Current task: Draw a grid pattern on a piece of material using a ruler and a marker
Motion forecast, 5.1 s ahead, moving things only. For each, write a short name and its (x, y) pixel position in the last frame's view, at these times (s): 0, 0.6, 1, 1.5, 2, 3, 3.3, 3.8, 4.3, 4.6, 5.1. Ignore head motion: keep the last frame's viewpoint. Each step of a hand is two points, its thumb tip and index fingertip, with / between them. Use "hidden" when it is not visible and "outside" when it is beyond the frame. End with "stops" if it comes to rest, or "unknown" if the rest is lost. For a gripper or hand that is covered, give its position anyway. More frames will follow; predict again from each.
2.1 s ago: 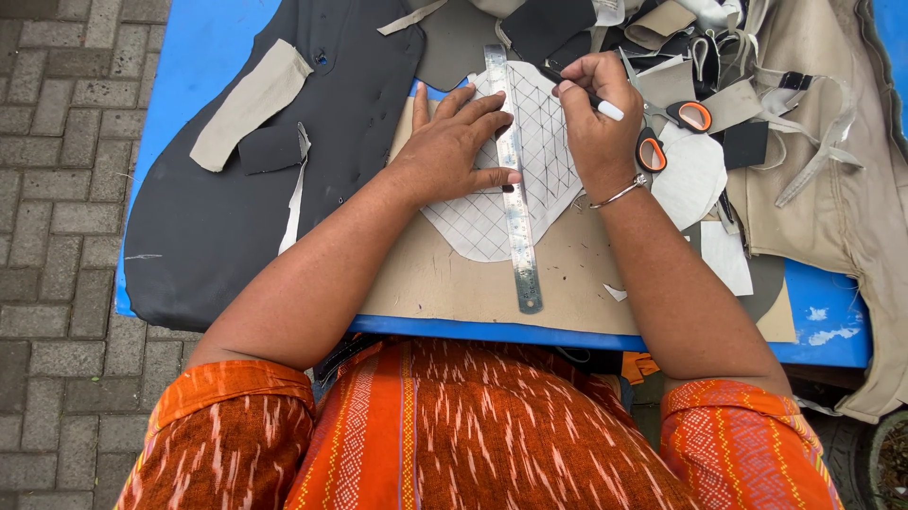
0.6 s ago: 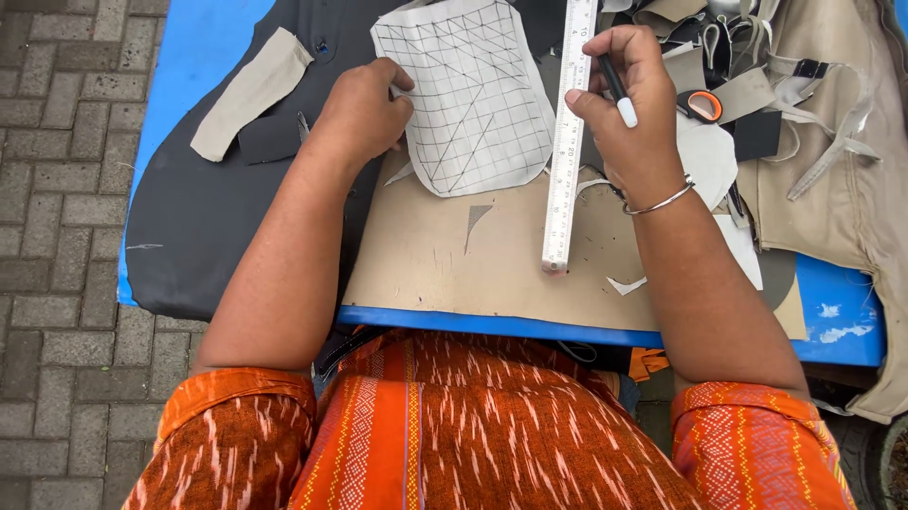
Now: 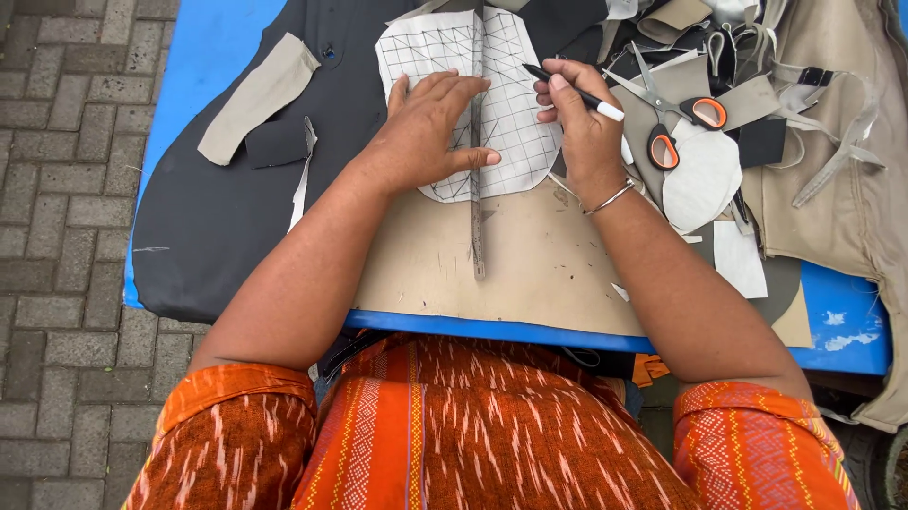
steel ruler: (478, 142) (467, 162) (463, 163) (465, 164) (463, 164) (505, 157) (520, 152) (492, 115) (489, 105) stops
black marker with white cap: (573, 92) (568, 100) (562, 99) (558, 101) (552, 110) (578, 87) (618, 53) (566, 56) (565, 67) (552, 75) (541, 80)
left hand: (496, 161)/(486, 85) (453, 198)/(486, 137) (453, 199)/(487, 136) (451, 200)/(486, 138) (450, 201)/(485, 139) (495, 170)/(498, 127) (516, 175)/(501, 120) (515, 161)/(483, 101) (512, 155)/(484, 94) stops
right hand: (557, 80)/(545, 66) (535, 95)/(536, 91) (530, 98)/(532, 93) (526, 99)/(528, 96) (520, 108)/(523, 105) (551, 71)/(537, 66) (575, 41)/(567, 40) (531, 67)/(525, 62) (534, 82)/(524, 82) (522, 83)/(516, 74) (513, 87)/(505, 78)

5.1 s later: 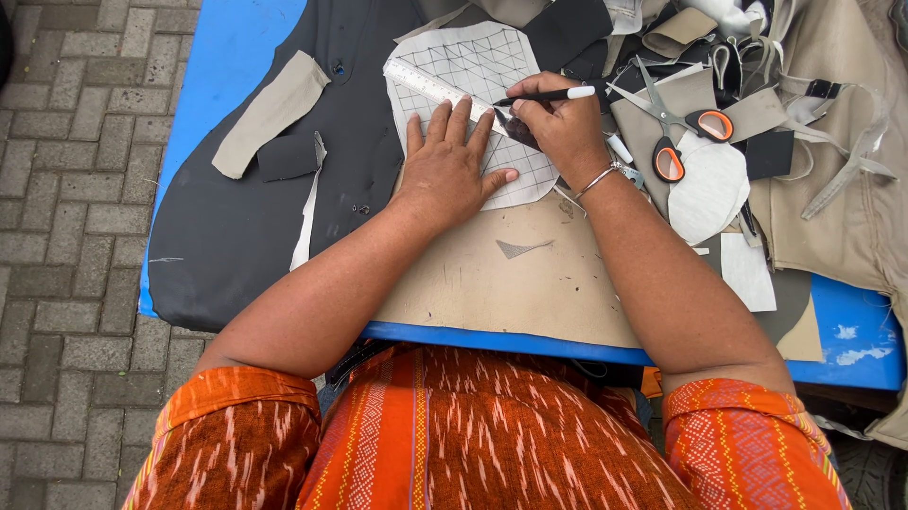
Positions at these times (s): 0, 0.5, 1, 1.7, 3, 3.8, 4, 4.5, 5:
steel ruler: (492, 118) (490, 118) (491, 118) (525, 124) (530, 75) (522, 68) (526, 67) (536, 81) (524, 99)
black marker with white cap: (545, 96) (541, 99) (555, 99) (563, 132) (579, 127) (584, 133) (590, 132) (593, 131) (579, 134)
white material piece with drawn grid: (472, 115) (472, 115) (472, 115) (477, 118) (476, 120) (455, 104) (452, 104) (459, 107) (466, 158)
left hand: (515, 167)/(489, 109) (515, 160)/(489, 108) (514, 160)/(487, 109) (438, 134)/(416, 69) (406, 101)/(398, 30) (387, 85)/(389, 19) (392, 77)/(396, 32) (397, 92)/(385, 37) (431, 120)/(443, 62)
right hand: (517, 104)/(509, 95) (518, 106)/(510, 99) (538, 107)/(528, 105) (546, 151)/(539, 117) (559, 126)/(556, 91) (557, 122)/(555, 92) (560, 122)/(558, 92) (558, 128)/(558, 91) (540, 143)/(542, 107)

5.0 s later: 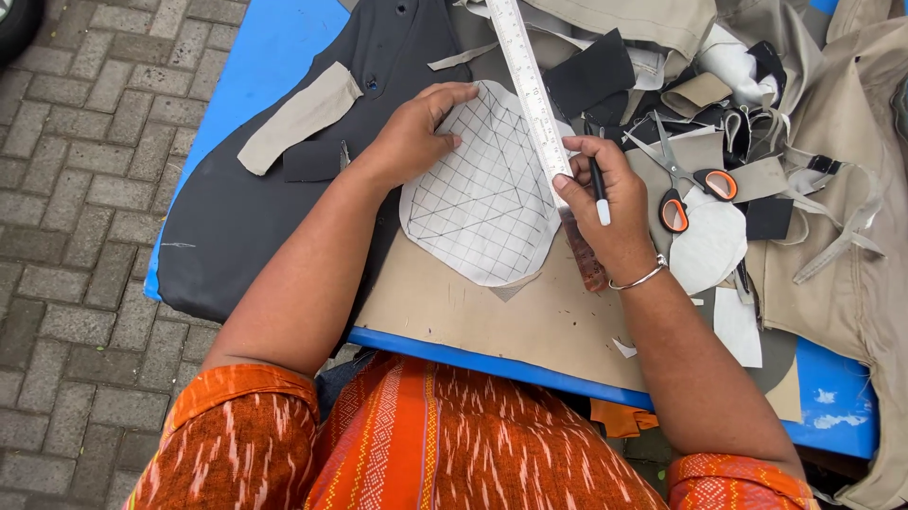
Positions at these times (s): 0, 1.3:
steel ruler: (548, 137) (486, 178)
black marker with white cap: (596, 177) (526, 200)
left hand: (455, 143)/(474, 91) (465, 124)/(449, 68)
right hand: (558, 181)/(564, 148) (506, 211)/(498, 178)

